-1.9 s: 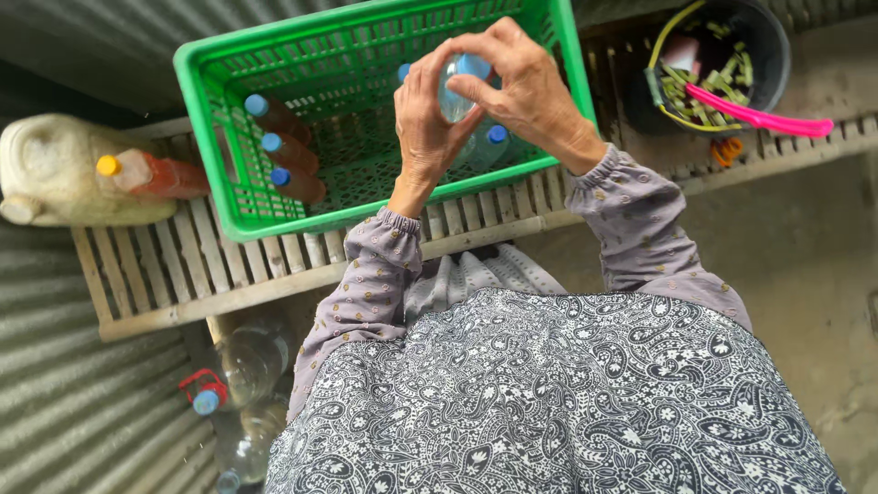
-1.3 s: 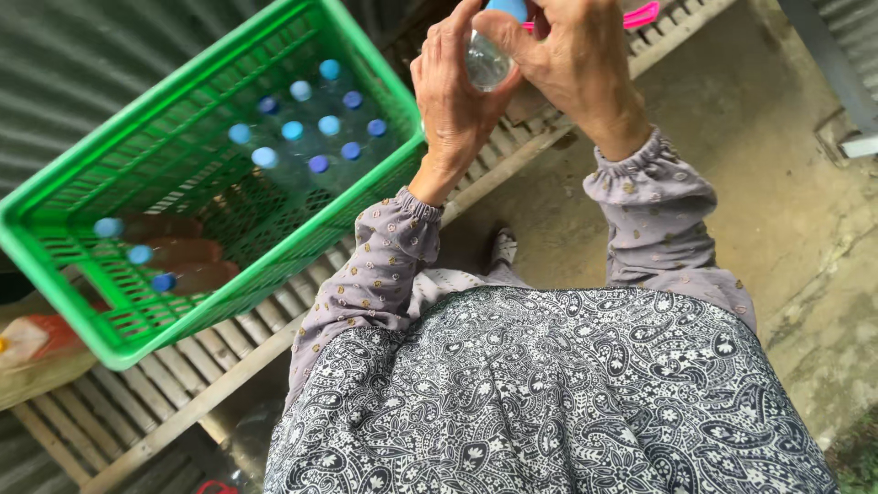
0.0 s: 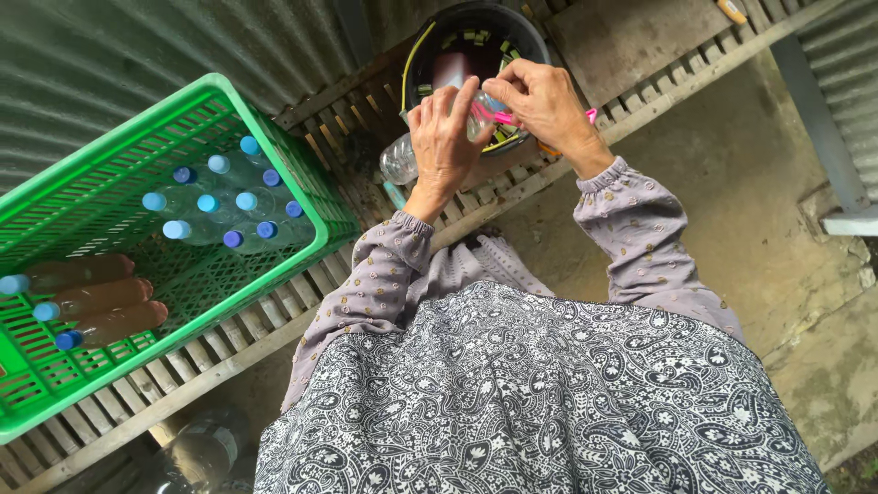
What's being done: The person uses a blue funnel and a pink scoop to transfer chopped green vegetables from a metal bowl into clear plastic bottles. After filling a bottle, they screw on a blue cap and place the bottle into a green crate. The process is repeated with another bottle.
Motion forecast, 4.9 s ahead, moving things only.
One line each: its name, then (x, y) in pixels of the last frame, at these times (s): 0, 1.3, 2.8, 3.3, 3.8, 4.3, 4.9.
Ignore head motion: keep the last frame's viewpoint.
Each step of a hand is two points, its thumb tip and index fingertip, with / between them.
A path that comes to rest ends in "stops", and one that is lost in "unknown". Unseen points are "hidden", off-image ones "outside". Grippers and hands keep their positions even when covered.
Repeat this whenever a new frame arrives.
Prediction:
clear plastic bottle: (432, 141) (452, 147) (455, 94) (457, 97) (457, 98) (455, 106) (468, 122)
blue bottle cap: (495, 100) (490, 91) (545, 36) (544, 47) (544, 47) (544, 47) hidden
blue funnel: hidden hidden (552, 89) (552, 89) (548, 91) (556, 83) (591, 12)
left hand: (490, 127)/(473, 78) (504, 119)/(461, 83) (449, 89)/(394, 80) (456, 89)/(400, 84) (455, 93)/(403, 84) (455, 106)/(406, 95) (463, 105)/(443, 87)
right hand: (488, 84)/(497, 90) (477, 81)/(473, 65) (528, 66)/(529, 45) (564, 80)/(558, 73) (543, 96)/(558, 91) (549, 92)/(546, 98) (595, 52)/(595, 44)

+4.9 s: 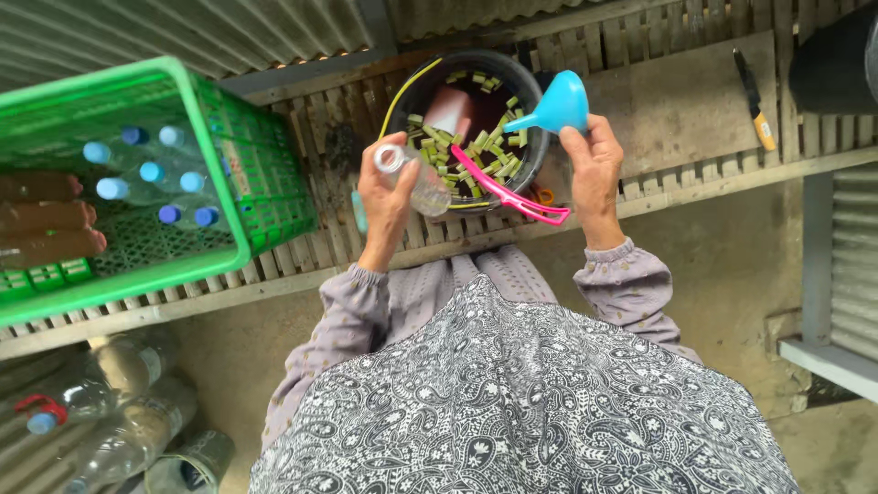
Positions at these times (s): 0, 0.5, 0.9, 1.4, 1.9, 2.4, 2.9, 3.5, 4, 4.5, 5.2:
clear plastic bottle: (417, 181) (429, 177) (433, 187) (418, 185) (418, 186) (426, 188) (431, 175) (431, 170) (444, 173) (453, 164) hidden
blue funnel: (558, 107) (430, 168) (392, 155) (372, 153) (382, 153) (401, 153) (397, 140) (380, 144) (400, 146) (413, 131) (453, 110)
white scoop with pink handle: (469, 162) (469, 162) (475, 153) (483, 140) (496, 152) (540, 136) (527, 145) (536, 116) (512, 135) (514, 161) (584, 104)
left hand: (415, 164)/(398, 141) (456, 174)/(437, 148) (440, 149)/(429, 136) (421, 153)/(404, 140) (419, 156)/(405, 143) (437, 153)/(425, 145) (433, 140)/(423, 134) (426, 137)/(412, 132) (440, 141)/(419, 134) (449, 128)/(443, 130) (481, 111)/(456, 99)
right hand: (565, 136)/(568, 128) (453, 191)/(447, 181) (463, 178)/(432, 164) (505, 168)/(513, 162) (526, 186)/(531, 181) (581, 171)/(567, 148) (567, 162)/(554, 149) (559, 155)/(565, 146) (533, 162)/(541, 157) (539, 189)/(541, 184) (619, 172)/(605, 155)

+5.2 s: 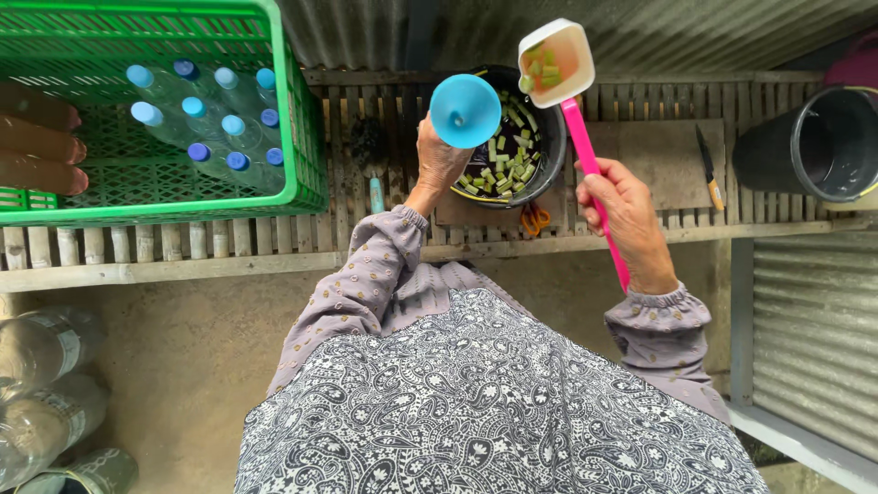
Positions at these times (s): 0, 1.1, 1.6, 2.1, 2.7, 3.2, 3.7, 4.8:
blue funnel: (465, 111) (479, 108) (479, 107) (481, 108) (481, 109) (488, 109) (495, 108) (481, 101)
white scoop with pink handle: (573, 121) (538, 115) (549, 111) (538, 119) (538, 121) (541, 123) (551, 126) (539, 116)
left hand: (479, 128)/(461, 113) (493, 120)/(477, 106) (492, 121)/(479, 109) (494, 123)/(481, 114) (496, 125)/(482, 116) (500, 125)/(485, 112) (504, 128)/(492, 111) (501, 114)/(489, 103)
right hand: (589, 179)/(579, 168) (560, 182)/(564, 156) (566, 180)/(567, 158) (561, 187)/(566, 161) (558, 187)/(564, 162) (555, 191)/(564, 166) (558, 194)/(562, 175) (574, 171)/(578, 141)

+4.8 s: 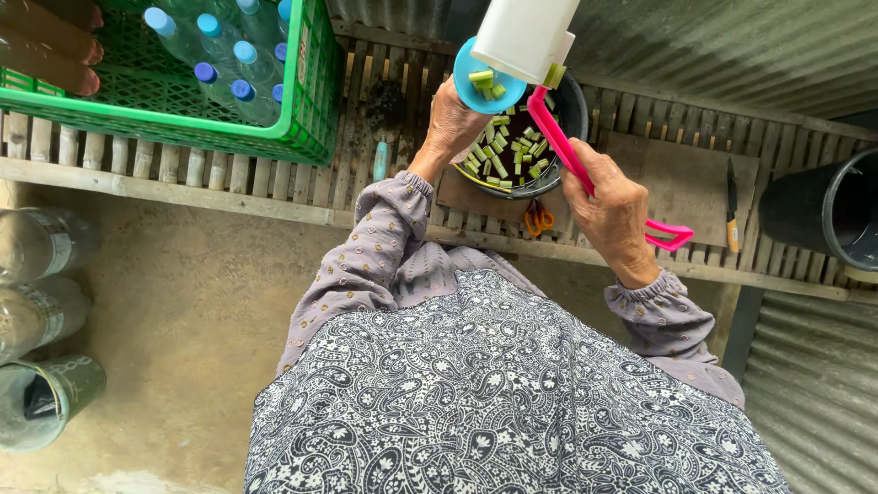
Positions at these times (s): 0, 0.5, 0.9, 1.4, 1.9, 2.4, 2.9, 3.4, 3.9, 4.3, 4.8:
blue funnel: (488, 80) (486, 82) (479, 81) (469, 85) (467, 84) (466, 85) (487, 74) (492, 78) stops
white scoop with pink handle: (540, 104) (533, 105) (578, 95) (541, 125) (537, 143) (538, 143) (588, 98) (554, 80) (548, 83) (547, 82) (545, 89)
left hand: (507, 97)/(496, 84) (509, 98)/(496, 80) (496, 100)/(486, 89) (489, 108)/(476, 93) (486, 105)/(475, 93) (487, 106)/(472, 93) (502, 95)/(487, 82) stops
right hand: (564, 168)/(574, 138) (561, 167)/(567, 138) (577, 155)/(563, 150) (547, 164)/(544, 165) (546, 174)/(551, 176) (549, 174)/(551, 172) (608, 161)/(599, 148) (585, 152)/(588, 123) (578, 153)/(584, 123) stops

